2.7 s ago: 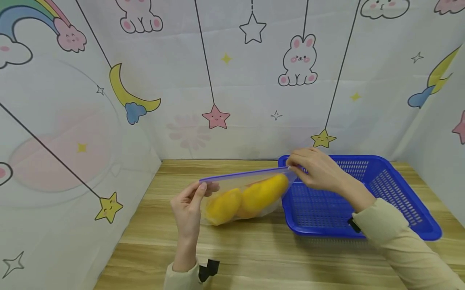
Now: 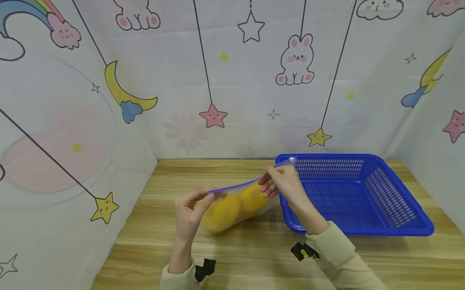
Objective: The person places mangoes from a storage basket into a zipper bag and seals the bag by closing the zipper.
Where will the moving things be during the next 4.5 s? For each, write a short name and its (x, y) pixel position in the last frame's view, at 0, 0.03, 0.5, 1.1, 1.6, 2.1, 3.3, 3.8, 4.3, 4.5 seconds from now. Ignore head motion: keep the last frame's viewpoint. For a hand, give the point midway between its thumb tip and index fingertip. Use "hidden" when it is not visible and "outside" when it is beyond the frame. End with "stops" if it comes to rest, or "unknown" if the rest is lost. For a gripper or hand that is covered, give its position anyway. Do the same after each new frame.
printed zipper bag of mangoes: (240, 202) (240, 202) (239, 203) (242, 204) (241, 204) (242, 205) (238, 209) (236, 214) stops
left hand: (213, 192) (213, 192) (213, 194) (217, 189) (219, 196) (222, 201) (216, 212) (214, 219) (217, 228) (217, 230)
right hand: (257, 175) (257, 175) (258, 176) (260, 179) (260, 183) (260, 186) (256, 185) (254, 184) (252, 181) (250, 180)

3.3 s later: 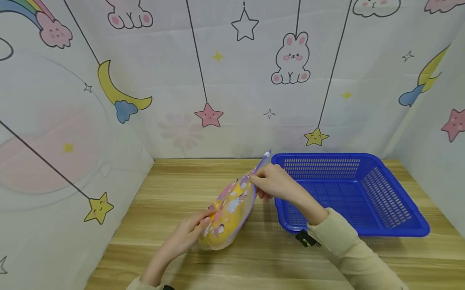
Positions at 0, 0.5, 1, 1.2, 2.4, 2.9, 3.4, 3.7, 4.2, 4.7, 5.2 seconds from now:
left hand: (210, 213) (209, 220) (211, 228) (211, 231) (221, 242) (227, 247) (231, 237) (232, 234) (236, 235) (238, 230) (239, 226)
right hand: (250, 186) (248, 184) (245, 181) (244, 181) (227, 180) (219, 180) (213, 183) (215, 181) (215, 180) (218, 176) (221, 174)

